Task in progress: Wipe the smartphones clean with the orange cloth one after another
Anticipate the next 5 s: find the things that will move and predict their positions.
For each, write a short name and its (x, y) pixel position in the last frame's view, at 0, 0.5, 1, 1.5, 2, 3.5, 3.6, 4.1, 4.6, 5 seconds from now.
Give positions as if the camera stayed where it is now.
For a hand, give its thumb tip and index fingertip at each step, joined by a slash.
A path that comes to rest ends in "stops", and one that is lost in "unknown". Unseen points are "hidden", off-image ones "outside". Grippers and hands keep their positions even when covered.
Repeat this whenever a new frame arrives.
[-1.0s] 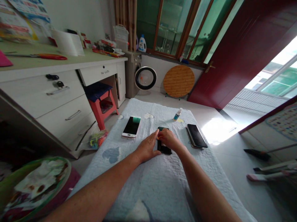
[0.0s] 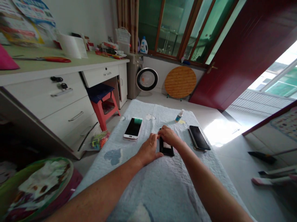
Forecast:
orange cloth: hidden hidden hidden hidden hidden (170, 128) (172, 129) (173, 146) (171, 131) (166, 132)
left hand: (162, 154)/(161, 138) (162, 155)/(165, 145) stops
right hand: (161, 134)/(158, 136) (161, 127)/(159, 128) (164, 138)/(161, 139) (163, 127)/(161, 128) (160, 134)/(158, 135) (172, 129)/(170, 130) (173, 130)/(171, 131) (175, 146)/(174, 148) (172, 133)/(171, 132) (169, 133)/(166, 133)

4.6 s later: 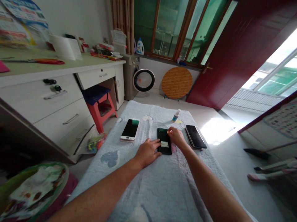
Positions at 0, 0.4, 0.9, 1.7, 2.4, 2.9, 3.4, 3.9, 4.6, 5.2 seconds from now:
orange cloth: (168, 131) (164, 132) (167, 130) (159, 131) hidden hidden hidden (166, 129) (166, 128) (160, 136)
right hand: (169, 133)/(168, 132) (166, 133)/(163, 133) (169, 131)/(167, 131) (161, 132)/(159, 133) (160, 136)/(157, 137) (164, 128)/(162, 129) (160, 127)/(158, 128) (168, 130)/(166, 130) (167, 129)/(165, 129) (163, 136)/(161, 136)

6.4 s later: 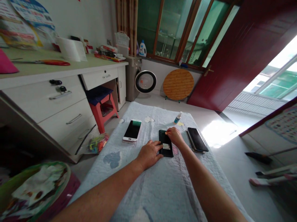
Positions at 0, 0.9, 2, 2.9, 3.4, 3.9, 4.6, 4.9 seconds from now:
orange cloth: (167, 133) (170, 140) hidden hidden hidden hidden (164, 133) (169, 135)
right hand: (168, 134)/(166, 134) (172, 141)/(171, 141) (163, 129)/(161, 130) (159, 144)/(158, 146) (164, 129)/(163, 130) (166, 130)/(164, 131) (166, 134)/(164, 135) (170, 136)/(168, 136)

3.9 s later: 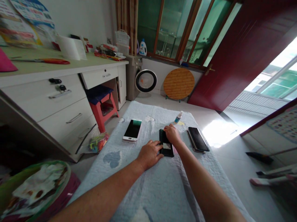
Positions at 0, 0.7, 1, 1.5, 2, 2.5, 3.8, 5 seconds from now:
orange cloth: hidden (164, 132) (169, 134) (168, 146) hidden hidden hidden (171, 157)
left hand: (163, 156)/(164, 147) (163, 156)/(164, 148) (163, 156)/(163, 148) (163, 156)/(163, 147) (163, 156)/(163, 148) (162, 155)/(161, 140) (156, 152)/(163, 146) (158, 152)/(163, 147)
right hand: (166, 129)/(164, 131) (166, 133)/(164, 134) (170, 135)/(168, 136) (170, 145)/(167, 146) (166, 130)/(164, 130) (161, 140)/(158, 142) (161, 155)/(158, 158) (174, 158)/(171, 160)

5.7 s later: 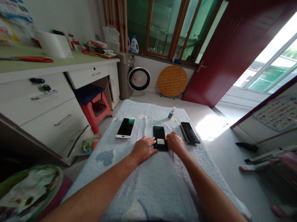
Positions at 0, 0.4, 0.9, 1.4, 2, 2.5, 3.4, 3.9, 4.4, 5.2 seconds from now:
orange cloth: (167, 138) (166, 141) (167, 151) hidden hidden (164, 136) (163, 137) (163, 138) (174, 139) (174, 142)
left hand: (157, 151)/(157, 143) (157, 151)/(157, 143) (157, 151)/(156, 143) (156, 150)/(157, 143) (156, 150)/(157, 142) (156, 151)/(157, 142) (155, 149)/(154, 132) (155, 150)/(155, 137) (155, 150)/(155, 139) (155, 150)/(155, 139)
right hand: (168, 138)/(166, 141) (168, 141)/(167, 143) (169, 151)/(168, 153) (160, 147)/(160, 151) (158, 145)/(155, 148) (165, 136)/(163, 138) (156, 146)/(152, 147) (165, 138)/(162, 139) (176, 139)/(175, 137) (178, 140)/(176, 134)

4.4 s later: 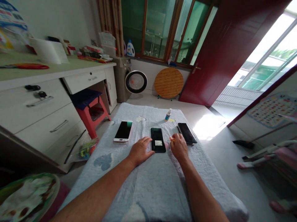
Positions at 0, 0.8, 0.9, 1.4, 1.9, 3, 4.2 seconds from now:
black smartphone: (158, 139) (158, 139) (158, 139) (158, 139) (157, 139) (157, 133) (155, 138)
orange cloth: (172, 140) (171, 143) (171, 144) (174, 145) (176, 145) stops
left hand: (153, 152)/(153, 141) (153, 152)/(153, 141) (153, 152)/(153, 141) (153, 152)/(153, 142) (149, 150)/(153, 143) (157, 152)/(160, 138) (147, 149)/(152, 138)
right hand: (174, 140)/(172, 138) (175, 140)/(173, 135) (176, 141)/(172, 136) (167, 141)/(164, 140) (152, 149)/(157, 141) (162, 142)/(159, 135) (152, 146)/(158, 141)

